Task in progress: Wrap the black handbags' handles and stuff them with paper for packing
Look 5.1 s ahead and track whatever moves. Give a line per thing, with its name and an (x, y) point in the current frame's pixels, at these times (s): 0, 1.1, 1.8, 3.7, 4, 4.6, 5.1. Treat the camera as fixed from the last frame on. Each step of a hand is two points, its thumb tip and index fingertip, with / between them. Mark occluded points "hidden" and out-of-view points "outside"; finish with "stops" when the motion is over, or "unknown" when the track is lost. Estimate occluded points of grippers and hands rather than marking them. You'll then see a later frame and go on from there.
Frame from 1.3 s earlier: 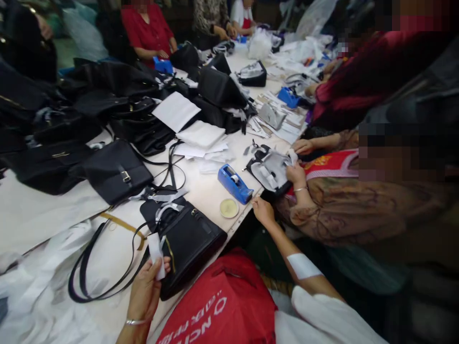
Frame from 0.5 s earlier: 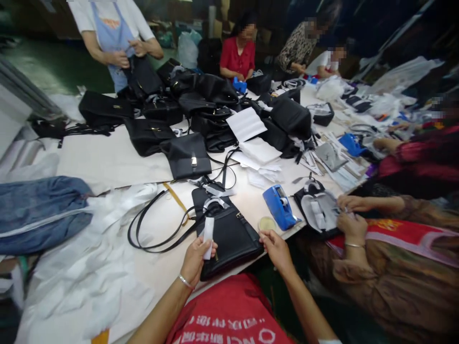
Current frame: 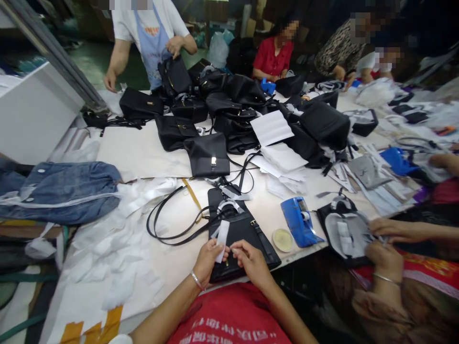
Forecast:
black handbag with long straps and gold zipper: (240, 234) (243, 236) (243, 235) hidden (251, 215) (256, 236) (256, 234)
white wrapping paper: (222, 239) (221, 242) (212, 243) (214, 240) stops
white wrapping paper: hidden hidden hidden (291, 185) (292, 186) (278, 212) (277, 223)
right hand: (237, 250)/(233, 251) (231, 243)/(226, 229) (220, 244)/(218, 220) (291, 182)/(290, 184) (295, 180)/(293, 182) (291, 207)/(286, 200) (281, 213)/(274, 195)

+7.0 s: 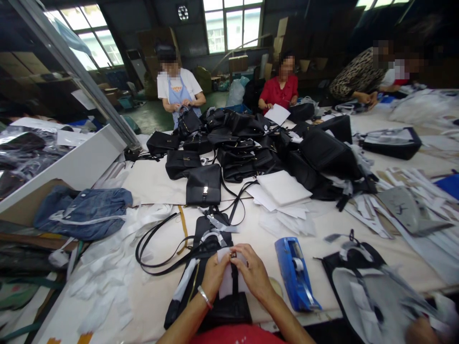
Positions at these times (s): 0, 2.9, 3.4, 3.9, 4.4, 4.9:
black handbag with long straps and gold zipper: (210, 277) (228, 230) (223, 243) (217, 258) (205, 290) (205, 286)
white wrapping paper: (231, 270) hidden hidden (246, 276) (241, 276) (241, 278)
right hand: (237, 259)/(232, 250) (376, 278)/(364, 275) unknown

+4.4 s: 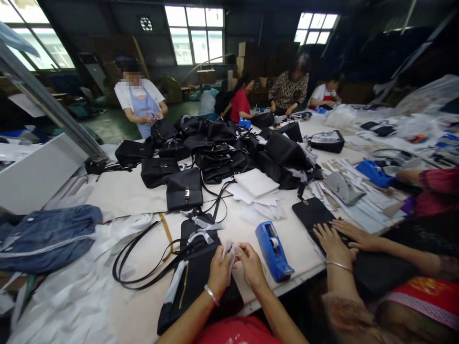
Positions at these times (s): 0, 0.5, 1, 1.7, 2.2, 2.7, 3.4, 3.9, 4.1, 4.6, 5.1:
black handbag with long straps and gold zipper: (197, 277) (197, 274) (207, 256) (202, 269) (205, 262) (207, 253) (207, 258) (209, 257) (202, 265) stops
white wrapping paper: (229, 257) (229, 259) (232, 258) (233, 255) (236, 254) (233, 255) (236, 256) (235, 254) (233, 255) (234, 251) (239, 252)
left hand: (234, 254)/(234, 253) (234, 251)/(234, 251) (239, 252)/(238, 247) (235, 243)/(239, 246) (238, 241)/(242, 247) (236, 244)/(238, 245) (240, 243)/(245, 250) (244, 252)/(243, 248) (240, 250)/(240, 249) (238, 249)/(239, 248) (239, 257)/(245, 255)
right hand: (238, 249)/(235, 250) (237, 249)/(239, 251) (242, 247)/(238, 241) (240, 243)/(237, 242) (243, 242)/(241, 242) (240, 248)/(239, 246) (241, 247)/(242, 248) (240, 244)/(242, 247) (239, 244)/(241, 249) (240, 246)/(240, 250) (243, 246)/(240, 251)

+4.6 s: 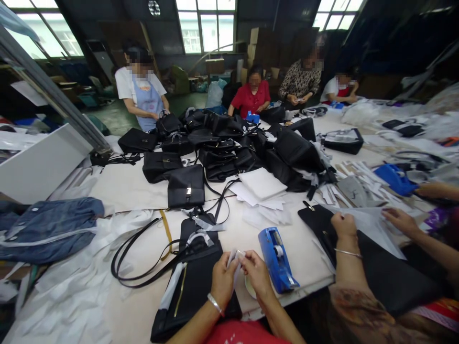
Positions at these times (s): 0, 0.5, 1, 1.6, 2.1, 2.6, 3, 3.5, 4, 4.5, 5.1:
black handbag with long straps and gold zipper: (197, 277) (197, 277) (199, 276) (198, 286) (196, 292) (191, 295) (191, 286) (193, 284) (191, 286) (193, 279) (198, 270)
white wrapping paper: (234, 261) (240, 263) (236, 273) (233, 280) (234, 282) (233, 275) (226, 279) (231, 276) (224, 275) (220, 273) (224, 265)
left hand: (238, 260)/(240, 259) (239, 268)/(245, 266) (243, 266)/(240, 264) (239, 268)/(235, 266) (239, 271)/(235, 268) (238, 272)/(236, 271) (230, 264)/(230, 266) (232, 266)/(234, 268) (224, 273)/(232, 271) (227, 271)/(230, 276) (228, 262)/(228, 269)
right hand: (241, 257)/(241, 260) (244, 257)/(241, 261) (243, 262)/(242, 264) (297, 284)/(295, 288) (303, 300)/(301, 306) (243, 271)/(237, 271) (238, 260)/(235, 258) (234, 255)/(236, 260) (229, 278)/(227, 270) (228, 295)/(225, 271) (287, 239)/(292, 247)

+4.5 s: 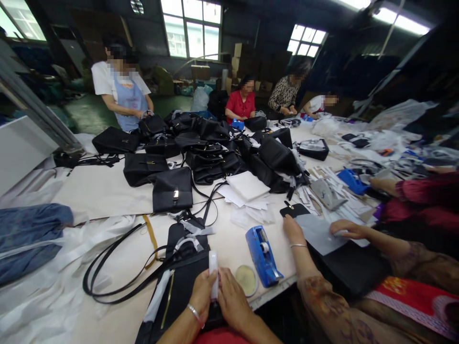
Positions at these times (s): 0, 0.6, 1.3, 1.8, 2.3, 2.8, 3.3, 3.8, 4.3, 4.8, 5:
black handbag with long straps and gold zipper: (185, 282) (190, 272) (191, 283) (188, 286) (187, 287) (187, 283) (194, 270) (198, 260) (197, 264) (190, 274) (187, 275)
white wrapping paper: (213, 272) (216, 264) (218, 268) (216, 271) (219, 269) (220, 268) (221, 268) (221, 265) (219, 268) (217, 271) (214, 273)
left hand: (220, 269)/(222, 274) (221, 261)/(220, 268) (222, 267)/(222, 270) (222, 268)/(221, 271) (222, 267)/(220, 274) (226, 270)/(222, 268) (227, 271)/(227, 267) (226, 263)/(227, 263) (222, 265)/(224, 267) (217, 265)/(222, 270) (215, 264)/(221, 269)
right hand: (221, 294)/(217, 271) (273, 236)/(277, 242) (281, 277)/(282, 284) unknown

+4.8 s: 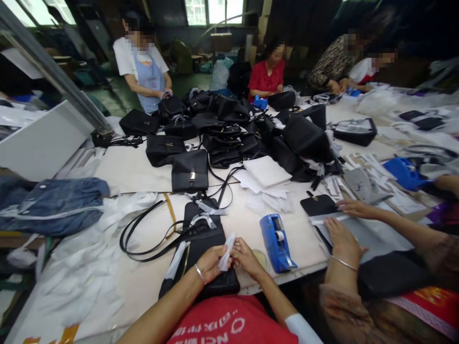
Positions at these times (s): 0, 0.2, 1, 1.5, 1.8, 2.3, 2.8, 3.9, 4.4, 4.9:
black handbag with long straps and gold zipper: (202, 250) (199, 251) (198, 257) (195, 258) (189, 259) (191, 258) (194, 258) (200, 243) (208, 242) (194, 248)
white wrapping paper: (227, 251) (225, 253) (222, 253) (219, 253) (219, 252) (218, 254) (222, 254) (221, 253) (227, 245) (229, 243)
left hand: (228, 246)/(232, 252) (226, 245)/(231, 250) (177, 248)/(178, 241) (176, 259)/(178, 253) (166, 258)/(173, 250) (170, 252)/(176, 252) (165, 248)/(168, 245) (155, 240)/(160, 237) unknown
right hand: (230, 252)/(231, 247) (231, 252)/(231, 248) (220, 247)/(222, 250) (216, 253)/(218, 247) (215, 252)/(218, 245) (214, 250)/(218, 252) (221, 241)/(225, 241) (214, 252)/(224, 238) (223, 245)/(230, 226) (175, 257)/(178, 253)

